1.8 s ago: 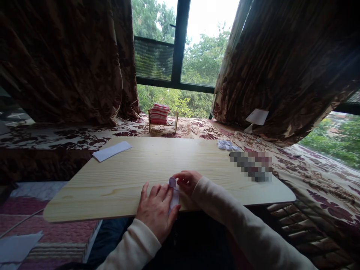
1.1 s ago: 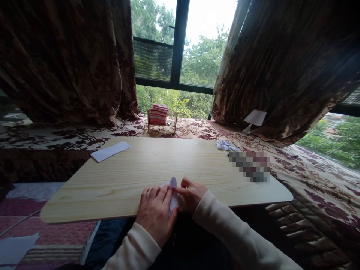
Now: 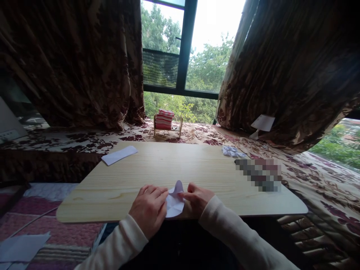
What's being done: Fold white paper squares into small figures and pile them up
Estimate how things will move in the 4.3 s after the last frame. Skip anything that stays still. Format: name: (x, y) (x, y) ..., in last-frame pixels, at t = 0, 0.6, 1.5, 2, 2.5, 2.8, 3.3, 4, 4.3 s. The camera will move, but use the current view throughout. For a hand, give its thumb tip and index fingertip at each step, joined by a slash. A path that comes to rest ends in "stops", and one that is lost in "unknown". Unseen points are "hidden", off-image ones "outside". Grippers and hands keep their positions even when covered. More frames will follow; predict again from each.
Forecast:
white folded paper square: (175, 201) (180, 203) (178, 202) (179, 202) (179, 203) (180, 203) (177, 202) (182, 205) (183, 205)
left hand: (165, 201)/(172, 194) (179, 207)/(181, 194) (182, 213)/(181, 196) (182, 212)/(180, 196) (182, 211)/(180, 195) (182, 211)/(181, 196) (181, 210)/(180, 194) (184, 210)/(183, 195) (184, 211)/(184, 196)

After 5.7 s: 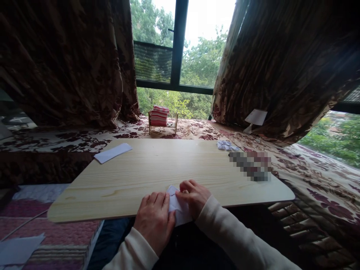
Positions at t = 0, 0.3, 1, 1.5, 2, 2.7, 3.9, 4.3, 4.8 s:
white folded paper square: (177, 205) (179, 209) (174, 209) (170, 209) (176, 214) (178, 224) (180, 224) (180, 233) (183, 238)
left hand: (171, 208)/(172, 194) (172, 211)/(173, 197) (163, 209)/(166, 204) (175, 208)/(178, 205) (173, 205)/(180, 206) (175, 206)/(179, 218) (168, 204)/(168, 214) (169, 207)/(172, 226) (171, 209)/(172, 227)
right hand: (181, 197)/(176, 197) (175, 192)/(173, 188) (179, 204)/(181, 199) (181, 202)/(179, 201) (179, 201)/(179, 203) (178, 197)/(178, 208) (177, 207)/(180, 212) (180, 212)/(187, 224) (178, 215)/(186, 228)

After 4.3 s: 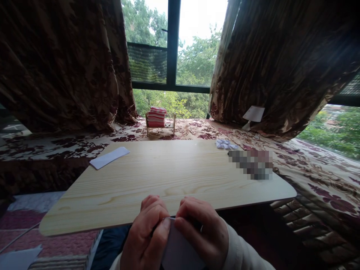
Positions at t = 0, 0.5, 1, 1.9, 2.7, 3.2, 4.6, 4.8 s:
white folded paper square: (179, 246) (181, 252) (177, 184) (169, 185) (177, 190) (174, 188) (177, 190) (176, 191)
left hand: (166, 217)/(170, 238) (168, 219)/(170, 238) (160, 198)/(161, 201) (177, 209)/(180, 215) (179, 221)/(184, 203) (179, 214)/(183, 200) (175, 202)/(177, 193) (176, 203)/(178, 191)
right hand: (177, 222)/(186, 235) (176, 226)/(185, 238) (198, 184)/(193, 192) (180, 193)/(180, 209) (187, 185)/(187, 191) (182, 188)/(181, 190) (183, 189)/(180, 187) (182, 190)/(178, 187)

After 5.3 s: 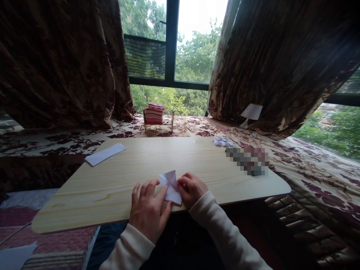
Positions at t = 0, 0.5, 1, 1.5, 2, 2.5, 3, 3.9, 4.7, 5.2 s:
left hand: (170, 200)/(170, 188) (180, 212)/(178, 197) (180, 214)/(180, 190) (179, 213)/(180, 188) (177, 212)/(180, 189) (166, 197)/(165, 187) (166, 185)/(167, 189) (170, 193)/(172, 190) (167, 196)/(172, 192) (173, 204)/(174, 193)
right hand: (179, 185)/(177, 185) (182, 183)/(174, 182) (182, 181)/(173, 182) (185, 187)/(175, 186) (184, 188)/(175, 187) (175, 186)/(174, 188) (176, 187)/(176, 191) (176, 186)/(177, 192) (178, 193)/(176, 195) (178, 197)/(175, 196)

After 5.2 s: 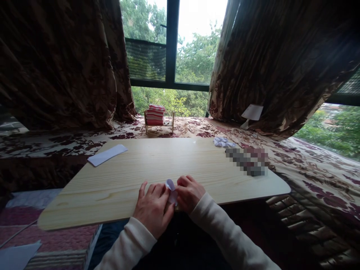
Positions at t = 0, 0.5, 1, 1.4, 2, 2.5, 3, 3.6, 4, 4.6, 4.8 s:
left hand: (172, 202)/(174, 192) (180, 208)/(177, 191) (178, 207)/(178, 189) (179, 210)/(178, 191) (173, 211)/(175, 192) (174, 211)/(175, 190) (174, 210)/(176, 190) (175, 210)/(175, 191) (172, 209)/(175, 191) (163, 193)/(168, 187) (164, 194)/(168, 190)
right hand: (178, 196)/(175, 195) (176, 197)/(172, 195) (175, 193)/(173, 189) (178, 193)/(174, 188) (171, 186)/(169, 187) (172, 181)/(173, 185) (171, 184)/(170, 187) (173, 182)/(175, 183) (170, 186)/(175, 188) stops

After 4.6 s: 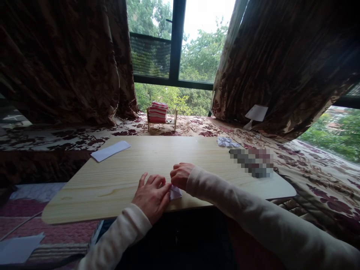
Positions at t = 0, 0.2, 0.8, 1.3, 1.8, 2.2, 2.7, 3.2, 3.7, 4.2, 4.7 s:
left hand: (167, 191)/(172, 186) (168, 192)/(172, 188) (176, 201)/(178, 188) (184, 209)/(180, 190) (184, 210)/(180, 190) (184, 209)/(179, 190) (186, 211)/(181, 191) (184, 210)/(180, 190) (183, 210)/(180, 190) (183, 209)/(180, 190) (180, 208)/(179, 189)
right hand: (173, 184)/(178, 187) (174, 185)/(177, 188) (175, 183)/(175, 183) (180, 187)/(173, 189) (179, 187)/(173, 189) (177, 190)/(173, 187) (176, 191)/(172, 182) (180, 193)/(173, 187) (181, 188)/(173, 184) (179, 189)/(171, 185) (179, 188)/(172, 181)

